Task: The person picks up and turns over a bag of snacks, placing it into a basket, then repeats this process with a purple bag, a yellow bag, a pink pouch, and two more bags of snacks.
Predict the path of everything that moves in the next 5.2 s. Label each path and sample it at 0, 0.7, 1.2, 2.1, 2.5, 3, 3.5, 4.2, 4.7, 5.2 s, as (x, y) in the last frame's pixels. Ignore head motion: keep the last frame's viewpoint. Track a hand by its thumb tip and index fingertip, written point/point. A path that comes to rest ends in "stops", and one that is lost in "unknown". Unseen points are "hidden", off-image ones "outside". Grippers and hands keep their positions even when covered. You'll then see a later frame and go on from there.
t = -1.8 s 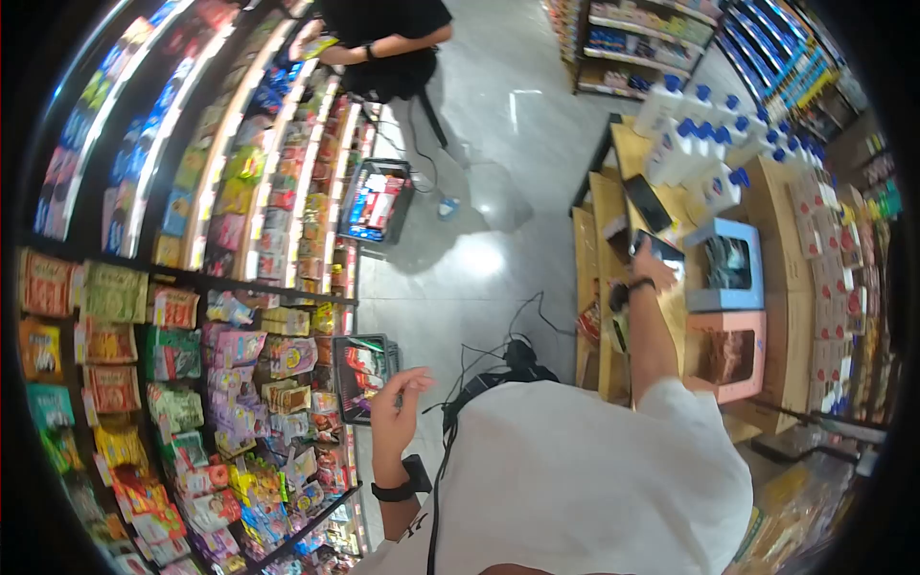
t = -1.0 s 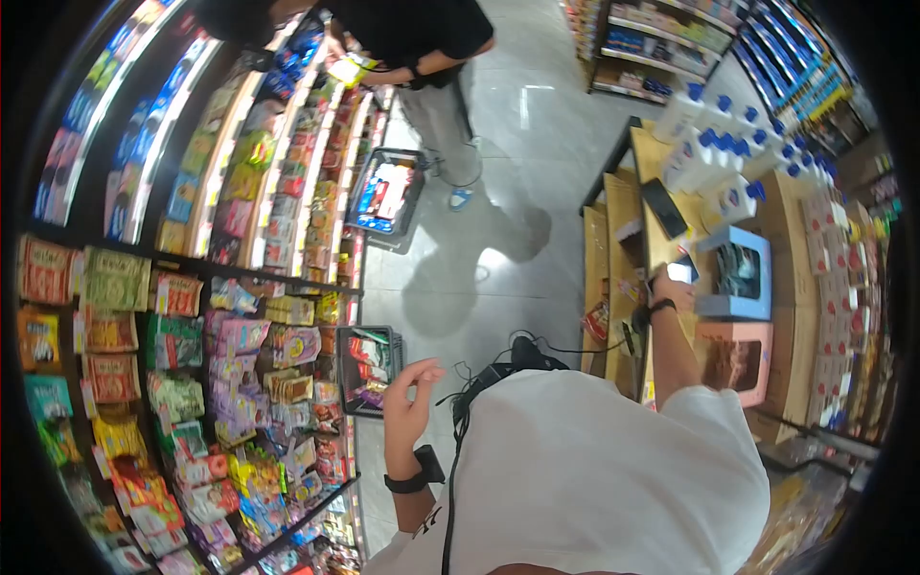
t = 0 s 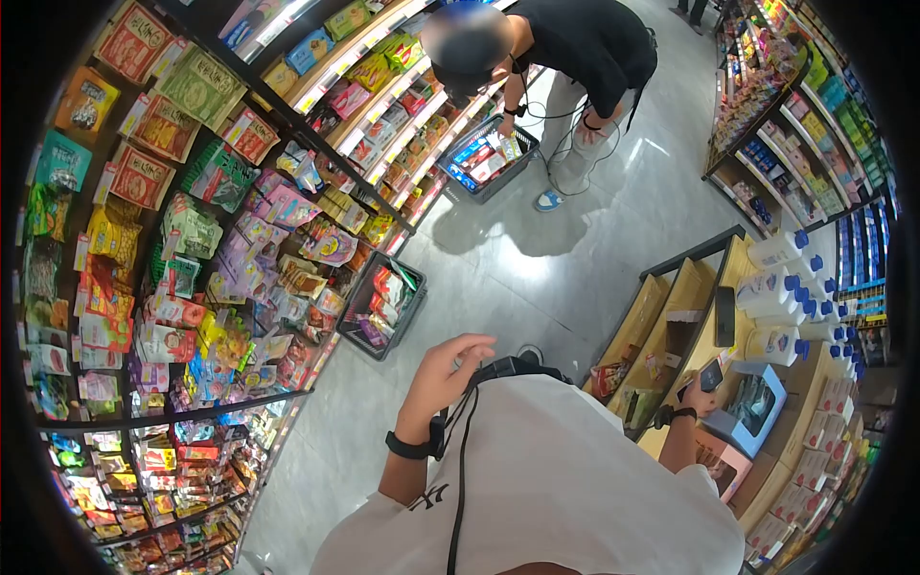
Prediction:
white snack bag with purple dots: hidden hidden hidden hidden hidden (148, 418) (148, 418) (149, 417) (151, 436) (162, 478)
left hand: (480, 350)/(490, 339) (468, 368)/(479, 358) (411, 377)/(422, 367) (263, 501)/(260, 492) (254, 528)/(254, 521) (205, 522)/(203, 517) (191, 519)/(191, 514) (166, 485)/(168, 480) (172, 496)/(172, 491) (179, 502)/(180, 497)
right hand: (696, 373)/(715, 390) (694, 374)/(712, 397) (694, 372)/(704, 394) (303, 362)/(301, 353) (254, 427)/(254, 421) (206, 457)/(207, 454) (186, 464)/(185, 458) (166, 420)/(163, 409) (163, 431)/(164, 428) (174, 469)/(174, 467)

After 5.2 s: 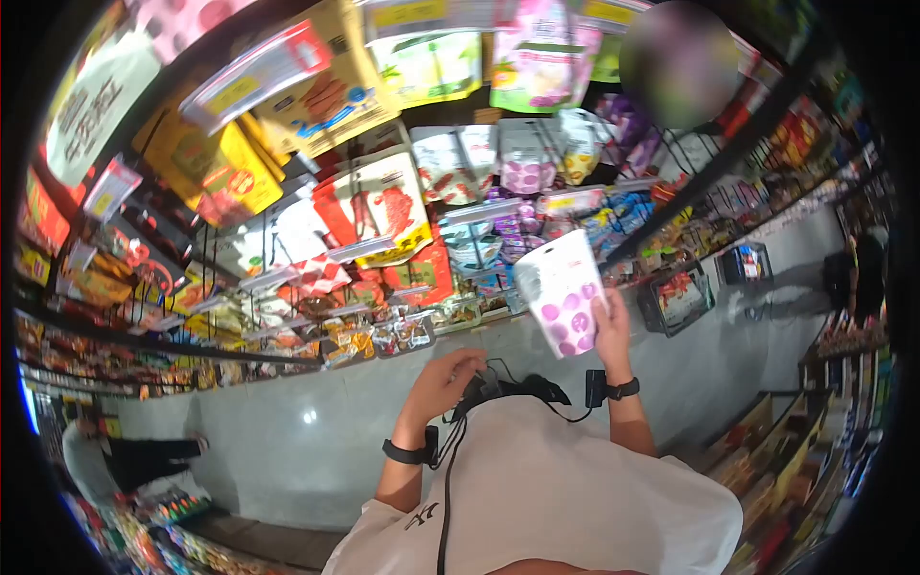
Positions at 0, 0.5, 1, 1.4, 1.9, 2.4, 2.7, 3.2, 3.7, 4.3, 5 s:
white snack bag with purple dots: (563, 293) (662, 395) (762, 462) (777, 471) (807, 391) (820, 370) (831, 392) (838, 404) (852, 352) (850, 309) (847, 293)
left hand: (474, 367)/(481, 356) (623, 403)/(626, 379) (724, 472)/(721, 465) (734, 476)/(732, 465) (769, 406)/(770, 393) (789, 385)/(787, 377) (803, 402)/(802, 395) (815, 411)/(814, 405) (833, 362)/(831, 358) (836, 324)/(832, 319) (834, 310)/(830, 304)
right hand: (595, 299)/(593, 295) (662, 394)/(667, 379) (713, 481)/(725, 455) (744, 490)/(744, 477) (773, 416)/(764, 413) (791, 395)/(786, 391) (806, 412)/(802, 408) (816, 420)/(812, 417) (834, 370)/(830, 369) (837, 329)/(833, 329) (837, 313)/(832, 311)

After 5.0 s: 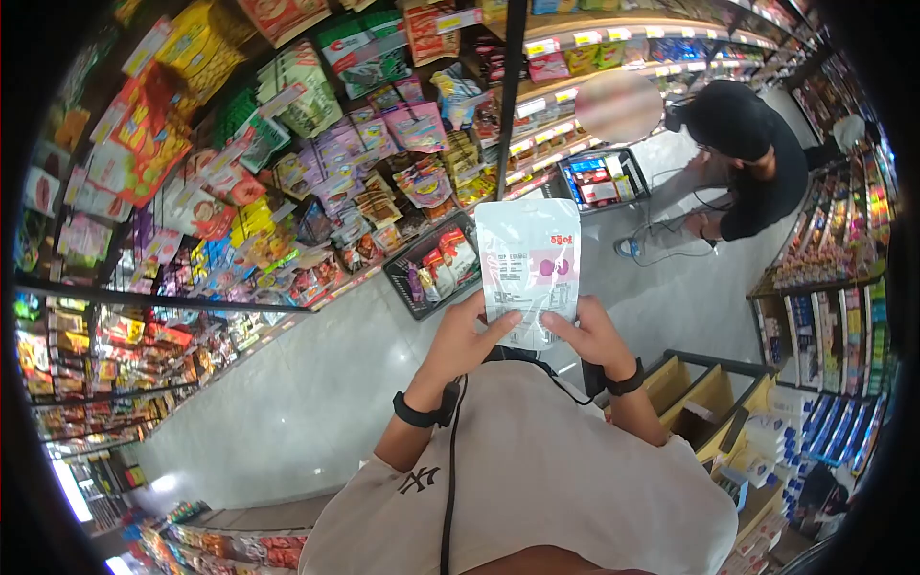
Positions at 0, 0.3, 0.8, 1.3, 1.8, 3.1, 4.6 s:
white snack bag with purple dots: (529, 272) (453, 274) (357, 288) (355, 294) (354, 298) (350, 295) (356, 288)
left hand: (515, 319)/(512, 297) (442, 323)/(439, 304) (346, 333)/(345, 316) (345, 335)/(343, 317) (346, 337)/(347, 322) (352, 353)/(339, 319) (349, 337)/(345, 315)
right hand: (545, 320)/(541, 311) (470, 321)/(471, 309) (367, 329)/(374, 319) (368, 332)/(374, 322) (365, 336)/(374, 327) (367, 325)/(379, 323) (380, 303)/(392, 315)

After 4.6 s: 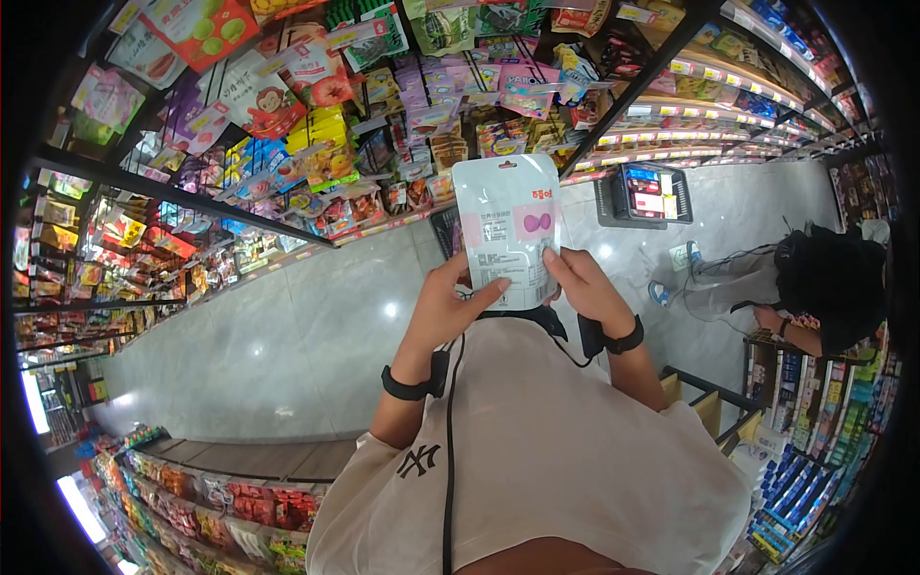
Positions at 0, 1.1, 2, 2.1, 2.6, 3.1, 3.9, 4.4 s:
white snack bag with purple dots: (509, 231) (514, 253) (578, 206) (565, 223) (533, 228) (513, 211) stops
left hand: (504, 285)/(499, 259) (508, 296)/(494, 269) (483, 289)/(483, 281) (486, 290)/(487, 286) (518, 275)/(519, 274) (543, 225)/(540, 222) (576, 199)/(573, 189) (543, 220)/(538, 211)
right hand: (545, 255)/(536, 270) (556, 228)/(579, 186) (576, 214)/(580, 211) (562, 221)/(565, 222) (531, 222)/(537, 228) (553, 201)/(552, 206) unknown

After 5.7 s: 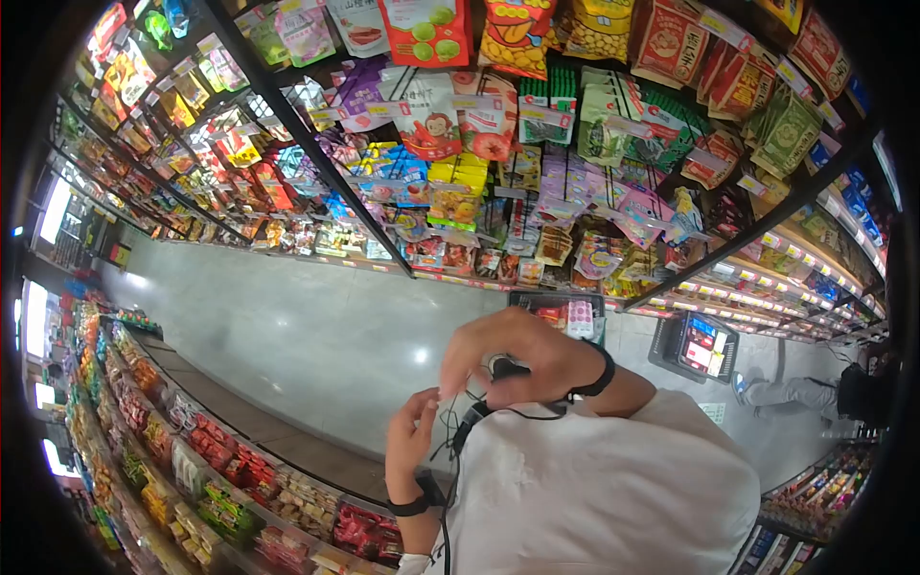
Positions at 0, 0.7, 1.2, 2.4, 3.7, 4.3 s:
pink and green jelly pouch: (305, 32) (305, 32) (305, 32) (305, 32) (301, 54) (247, 149)
left hand: (435, 403)/(437, 392) (408, 269)/(412, 265) (377, 231)/(381, 230) (255, 218)/(263, 216) (233, 204)/(242, 203) (239, 210)/(256, 206)
right hand: (491, 405)/(456, 390) (476, 180)/(472, 182) (406, 186)/(403, 192) (304, 71)/(320, 44) (299, 75)/(321, 69) (267, 188)/(275, 185)

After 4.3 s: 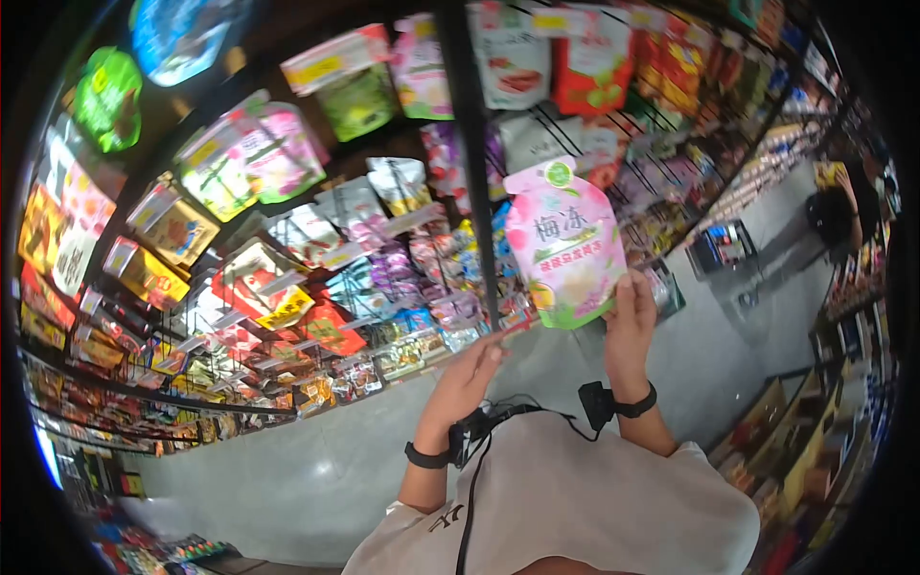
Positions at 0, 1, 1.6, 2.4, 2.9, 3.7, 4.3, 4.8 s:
pink and green jelly pouch: (563, 244) (689, 300) (552, 257) (637, 282) (761, 309) (753, 235) (717, 200) (756, 201)
left hand: (498, 356)/(503, 338) (673, 365)/(669, 316) (561, 311)/(528, 275) (637, 327)/(607, 296) (746, 334)/(740, 311) (751, 284)/(738, 242) (720, 247)/(703, 216) (759, 241)/(745, 219)
right hand: (628, 281)/(617, 276) (674, 358)/(685, 300) (584, 298)/(566, 293) (658, 309)/(641, 323) (763, 337)/(748, 355) (756, 266)/(748, 286) (730, 221)/(724, 238) (765, 218)/(760, 230)

